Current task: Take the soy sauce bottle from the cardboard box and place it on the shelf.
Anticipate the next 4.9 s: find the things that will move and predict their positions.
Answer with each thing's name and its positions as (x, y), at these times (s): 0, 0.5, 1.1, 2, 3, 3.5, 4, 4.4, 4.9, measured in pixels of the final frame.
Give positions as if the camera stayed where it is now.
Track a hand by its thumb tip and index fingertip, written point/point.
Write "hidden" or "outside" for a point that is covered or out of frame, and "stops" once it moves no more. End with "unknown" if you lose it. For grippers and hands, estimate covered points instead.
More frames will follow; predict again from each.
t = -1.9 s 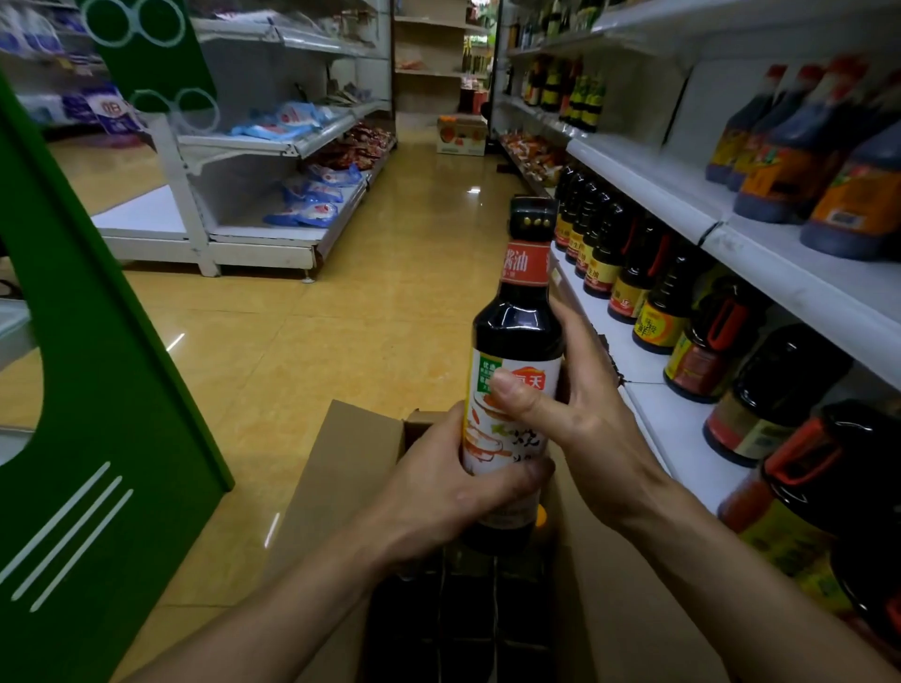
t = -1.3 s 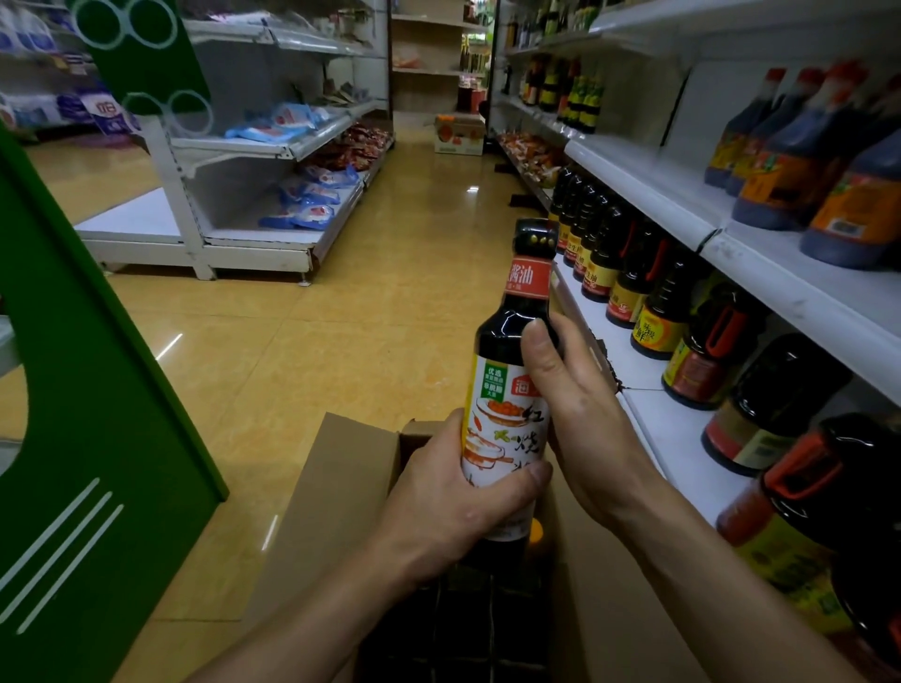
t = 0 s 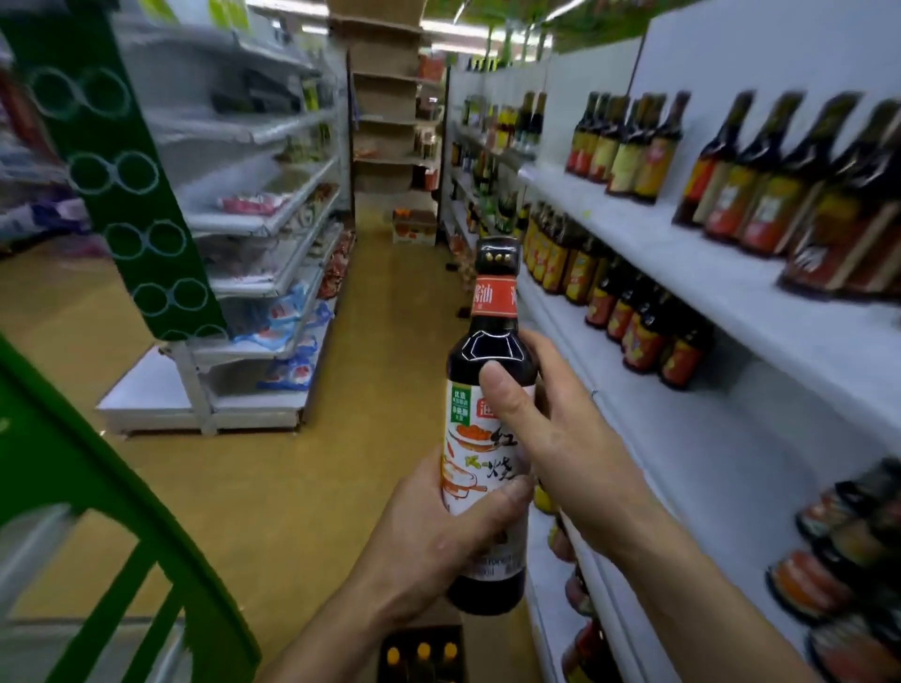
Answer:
dark soy sauce bottle with white label: (489, 430) (735, 340) outside hidden hidden hidden hidden outside hidden
left hand: (524, 490)/(514, 458) outside unknown
right hand: (487, 365)/(487, 326) outside/(892, 63) unknown

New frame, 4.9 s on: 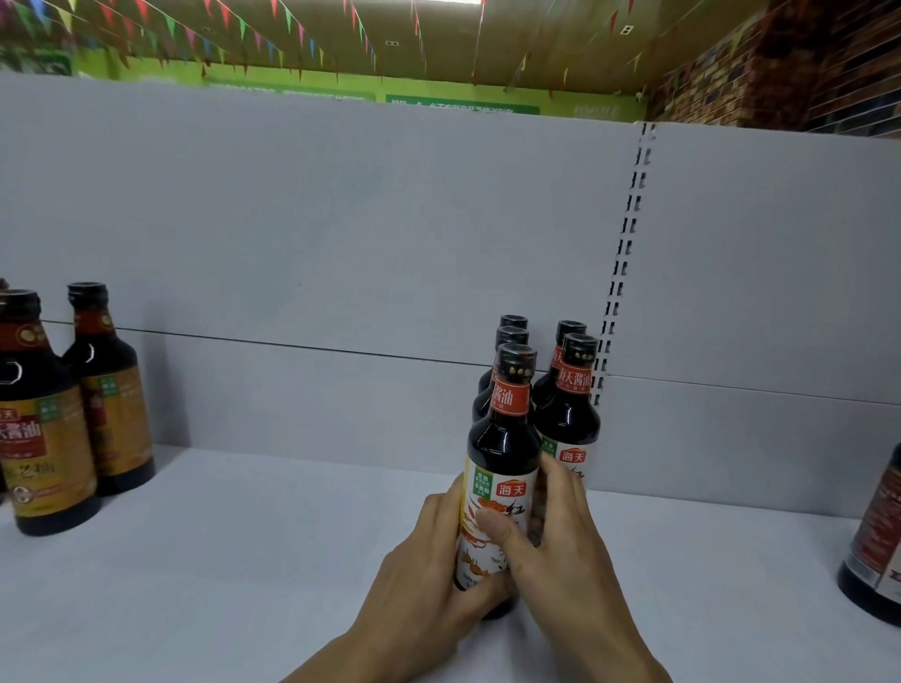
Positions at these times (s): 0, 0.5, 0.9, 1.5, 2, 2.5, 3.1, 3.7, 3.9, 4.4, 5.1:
left hand: (522, 567)/(494, 481) (510, 538)/(479, 455) (475, 502)/(459, 445) outside unknown
right hand: (473, 509)/(517, 444) (483, 508)/(529, 433) (509, 509)/(527, 466) outside unknown

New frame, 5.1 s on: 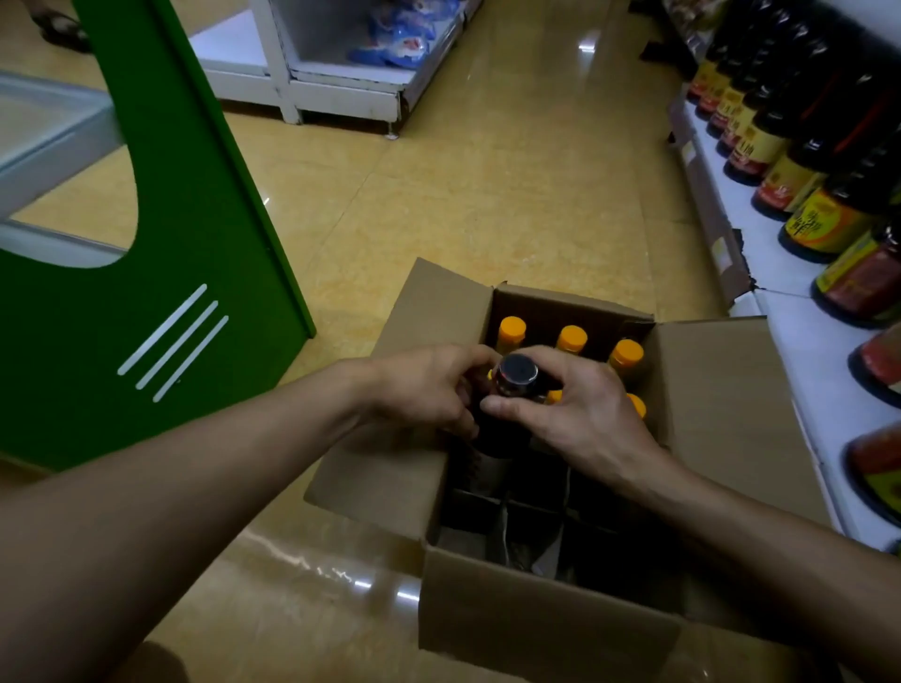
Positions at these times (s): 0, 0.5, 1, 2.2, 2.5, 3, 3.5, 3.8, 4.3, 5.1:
dark soy sauce bottle with white label: (500, 427) (548, 364) (608, 304) outside hidden hidden hidden hidden hidden hidden
left hand: (472, 435)/(507, 379) (551, 452)/(552, 371) (610, 414)/(589, 332) outside/(745, 3) unknown
right hand: (490, 403)/(492, 368) (562, 260)/(558, 245) (662, 124)/(602, 130) outside unknown

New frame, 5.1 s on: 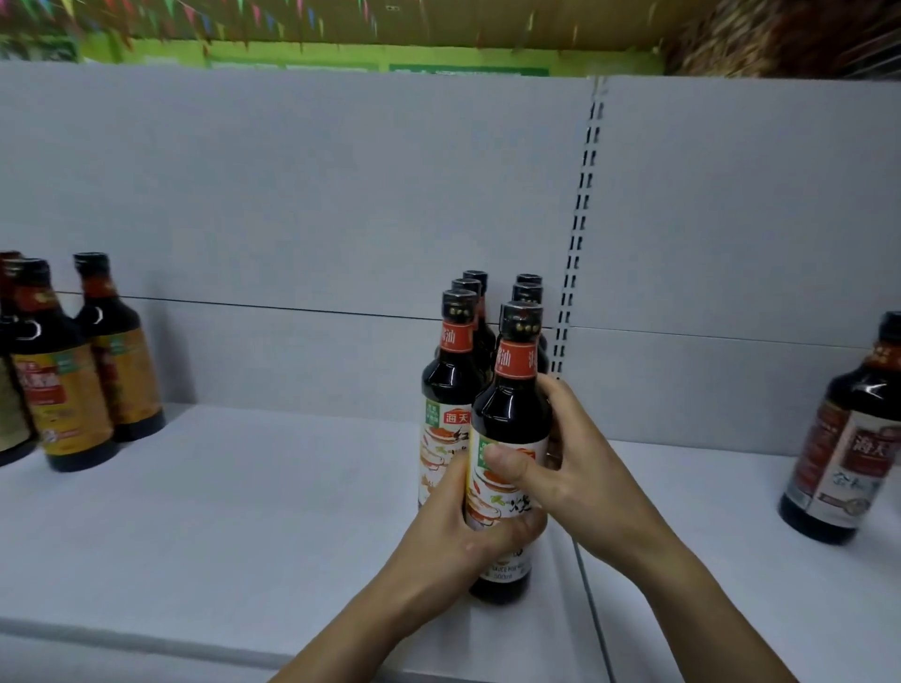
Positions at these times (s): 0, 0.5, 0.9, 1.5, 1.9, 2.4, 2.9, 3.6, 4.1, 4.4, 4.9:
dark soy sauce bottle with white label: (449, 411) (449, 411) (449, 411) (455, 414) (456, 415) (450, 416) (451, 417) (455, 418) (466, 420) stops
dark soy sauce bottle with white label: (508, 453) (525, 447) (519, 438) (524, 438) (520, 429) (518, 426) (516, 430) (523, 431) (534, 431) stops
left hand: (533, 513)/(528, 444) (550, 504)/(533, 450) (456, 450)/(407, 469) (476, 485)/(451, 412) (475, 483)/(451, 422) (440, 439)/(454, 427) (420, 387)/(469, 418) (442, 398)/(472, 426) (442, 400)/(477, 427) (438, 401)/(479, 425) (425, 447)/(433, 407)
right hand: (487, 450)/(504, 374) (507, 451)/(521, 369) (505, 444)/(536, 357) (491, 512)/(519, 454) (494, 497)/(512, 455) (510, 517)/(519, 458) (562, 455)/(553, 468) (565, 399)/(523, 409) (548, 409)/(515, 430) (549, 412)/(513, 432) (586, 511)/(573, 445)

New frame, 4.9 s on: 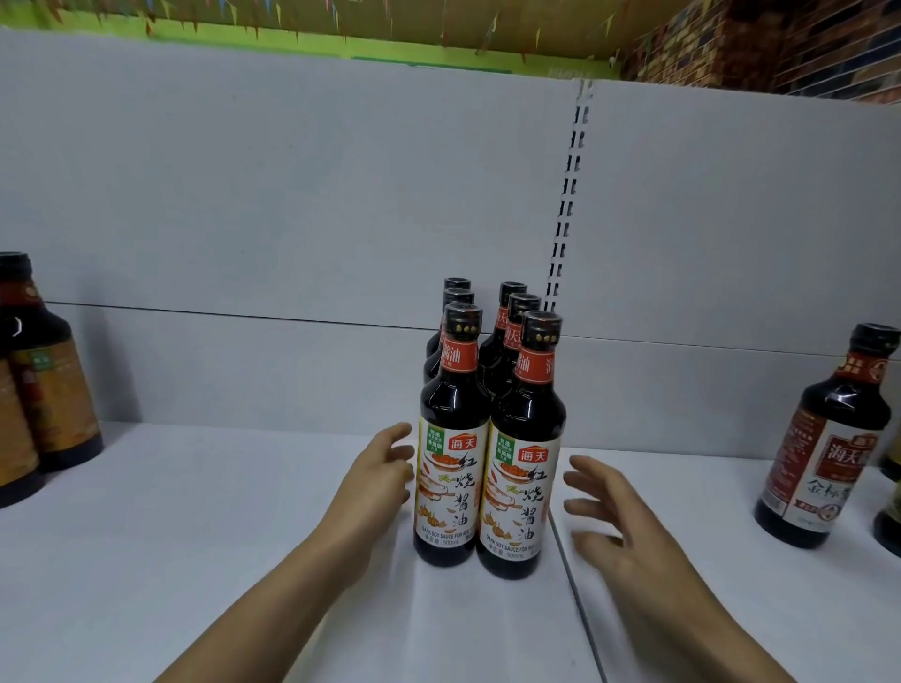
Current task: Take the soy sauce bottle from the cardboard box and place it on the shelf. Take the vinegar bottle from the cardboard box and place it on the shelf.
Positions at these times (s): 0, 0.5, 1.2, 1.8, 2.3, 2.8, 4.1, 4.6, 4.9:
left hand: (406, 468)/(413, 423) (476, 506)/(441, 444) (468, 504)/(442, 441) (473, 513)/(422, 425) (407, 555)/(336, 450) (191, 630)/(132, 527) unknown
right hand: (579, 532)/(565, 463) (505, 514)/(522, 448) (504, 508)/(521, 443) (519, 547)/(540, 494) (423, 580)/(410, 576) (207, 616)/(176, 597) unknown

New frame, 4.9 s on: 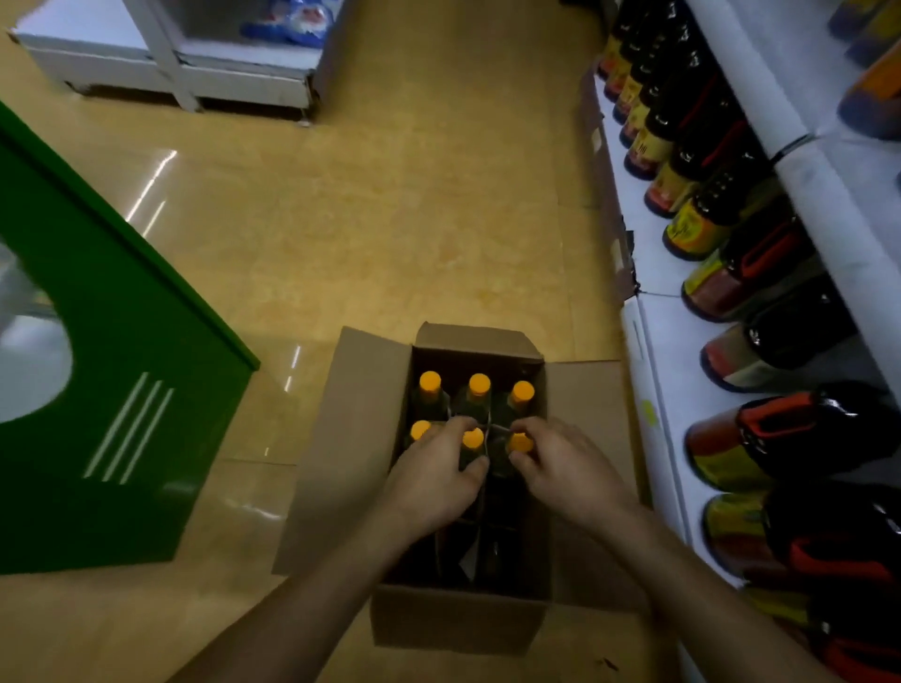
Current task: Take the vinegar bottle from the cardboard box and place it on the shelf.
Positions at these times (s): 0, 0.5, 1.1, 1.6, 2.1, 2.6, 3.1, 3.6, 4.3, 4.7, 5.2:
clear vinegar bottle with orange cap: (514, 455) (508, 449) (528, 448) (547, 436) (559, 392) (580, 366) hidden hidden hidden hidden hidden
left hand: (488, 453)/(481, 410) (495, 432)/(510, 409) (511, 472)/(523, 396) (567, 480)/(541, 408) (586, 425)/(534, 383) (615, 399)/(556, 369) unknown
right hand: (508, 449)/(508, 416) (510, 454)/(505, 423) (536, 419)/(552, 406) (573, 372)/(570, 346) (530, 393)/(579, 315) (563, 362)/(584, 301) unknown

